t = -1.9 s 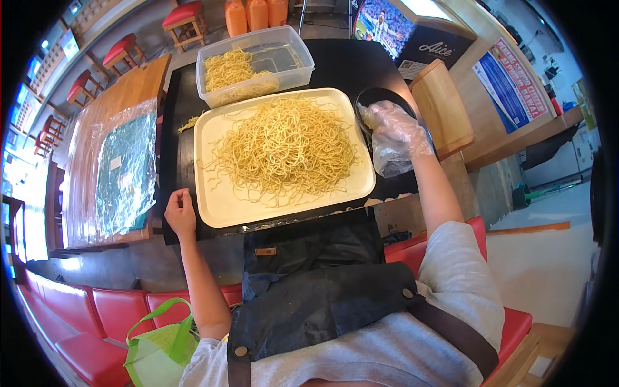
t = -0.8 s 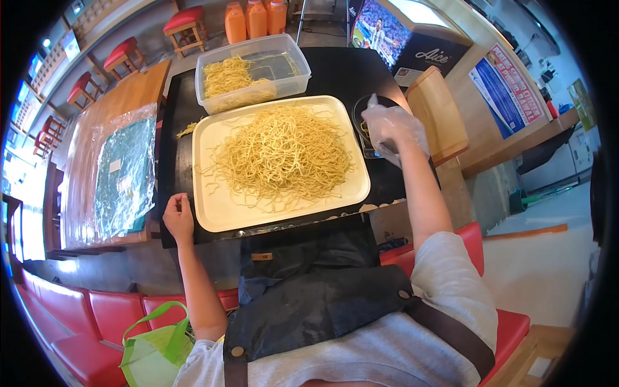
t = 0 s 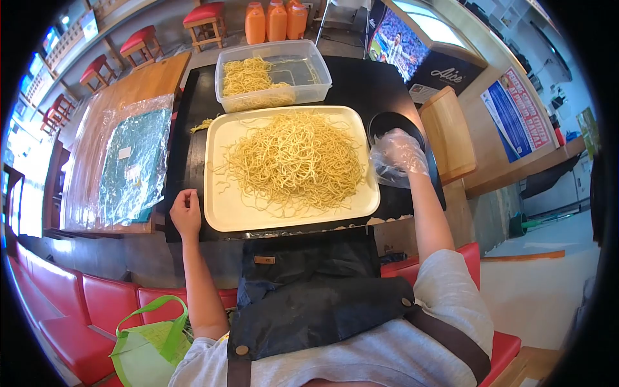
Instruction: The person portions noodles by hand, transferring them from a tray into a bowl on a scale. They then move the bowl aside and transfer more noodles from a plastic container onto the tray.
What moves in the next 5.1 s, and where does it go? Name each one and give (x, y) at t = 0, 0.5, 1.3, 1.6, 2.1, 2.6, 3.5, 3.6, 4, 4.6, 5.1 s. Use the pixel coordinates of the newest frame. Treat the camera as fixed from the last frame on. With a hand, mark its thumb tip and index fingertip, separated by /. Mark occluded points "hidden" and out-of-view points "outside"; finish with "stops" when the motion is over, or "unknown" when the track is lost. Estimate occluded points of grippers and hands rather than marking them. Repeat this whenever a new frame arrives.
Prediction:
bunch of yellow noodles: (353, 107) (297, 57) (267, 74) (277, 81) (277, 81) (277, 81) (277, 81) (277, 81) (277, 81) hidden hidden
bunch of yellow noodles: hidden hidden hidden hidden (283, 145) (339, 54) (402, 141) (399, 157) stops
few loose noodle strands: hidden hidden hidden hidden hidden hidden hidden hidden hidden (317, 122) (357, 53)
right hand: (382, 143)/(386, 142) (299, 52)/(299, 55) (271, 68)/(278, 66) (280, 124)/(282, 121) (411, 24)/(377, 14) outside (412, 108)/(414, 95) (415, 110)/(409, 103) (380, 96)/(378, 95) (328, 98)/(320, 93) (397, 8)/outside

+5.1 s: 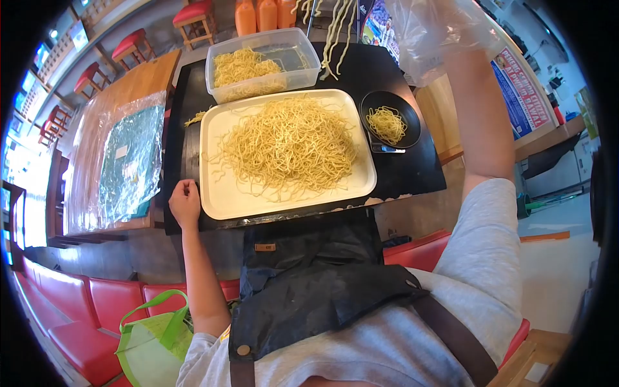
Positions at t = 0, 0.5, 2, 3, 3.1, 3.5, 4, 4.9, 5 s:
few loose noodle strands: (334, 29) (415, 66) hidden hidden hidden hidden hidden hidden hidden
right hand: outside (431, 37)/(428, 35) (394, 100)/(405, 104) (483, 16)/(480, 11) (487, 8)/outside (388, 45)/(379, 46) (388, 111)/(389, 107) (456, 40)/(462, 28) (458, 34)/(464, 22)

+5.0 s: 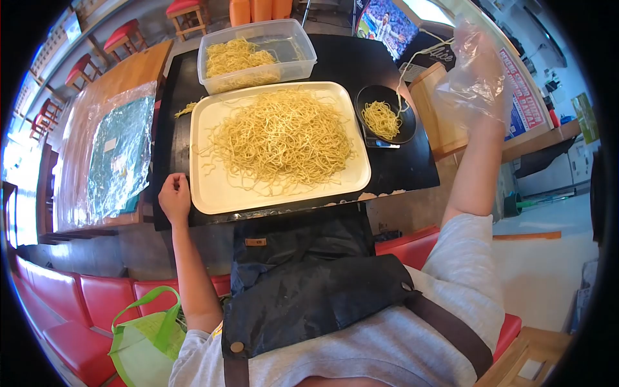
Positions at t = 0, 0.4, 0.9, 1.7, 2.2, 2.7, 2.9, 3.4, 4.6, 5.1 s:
bunch of yellow noodles: (382, 120) (382, 120) (382, 120) (369, 119) hidden hidden hidden hidden (259, 54) (258, 52)
right hand: (462, 33)/(468, 22) (497, 10)/outside (395, 30)/(375, 21) (376, 118)/(377, 109) (375, 116)/(376, 110) (371, 113)/(376, 112) (375, 115)/(376, 112) (372, 116)/(375, 112) (253, 47)/(255, 47) (260, 68)/(253, 65)

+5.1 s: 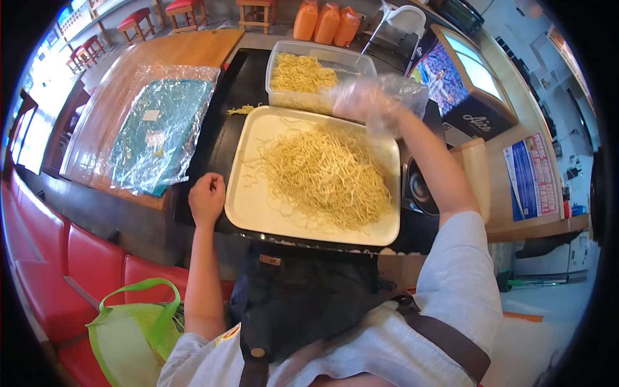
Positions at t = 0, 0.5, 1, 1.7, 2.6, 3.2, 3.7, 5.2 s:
bunch of yellow noodles: hidden (410, 122) (421, 156) (428, 189) (428, 189) (428, 189) (428, 189) (415, 178)
right hand: (338, 104)/(330, 97) (428, 101)/(426, 87) unknown

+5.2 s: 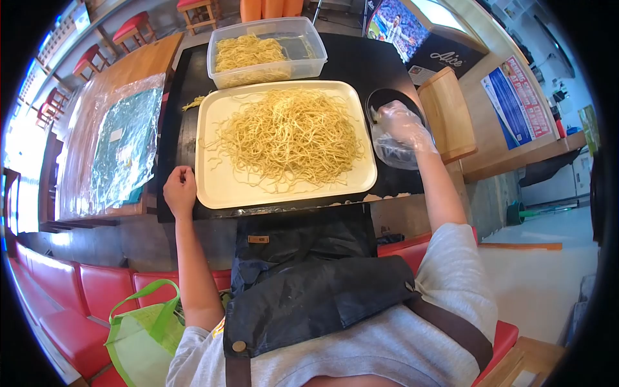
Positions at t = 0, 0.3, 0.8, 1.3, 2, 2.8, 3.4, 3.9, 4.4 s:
bunch of yellow noodles: (377, 115) (385, 121) (378, 122) (334, 73) (286, 32) (253, 38) stops
bunch of yellow noodles: hidden hidden hidden hidden hidden hidden hidden (292, 57) (289, 122)
right hand: (386, 116)/(384, 108) (397, 115)/(393, 108) (388, 121)/(383, 114) (381, 122)/(382, 119) (286, 17)/(284, 18) (254, 29)/(259, 28) (286, 114)/(289, 117) (335, 14)/(326, 13) (293, 116)/(294, 108)

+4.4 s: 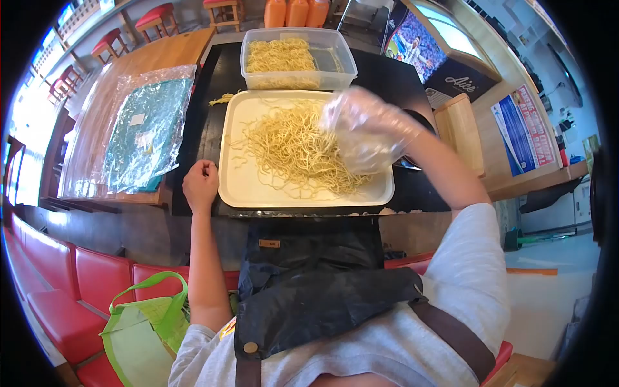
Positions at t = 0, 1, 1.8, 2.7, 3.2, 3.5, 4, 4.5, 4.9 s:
bunch of yellow noodles: (327, 131) (381, 47) (409, 57) (412, 140) stops

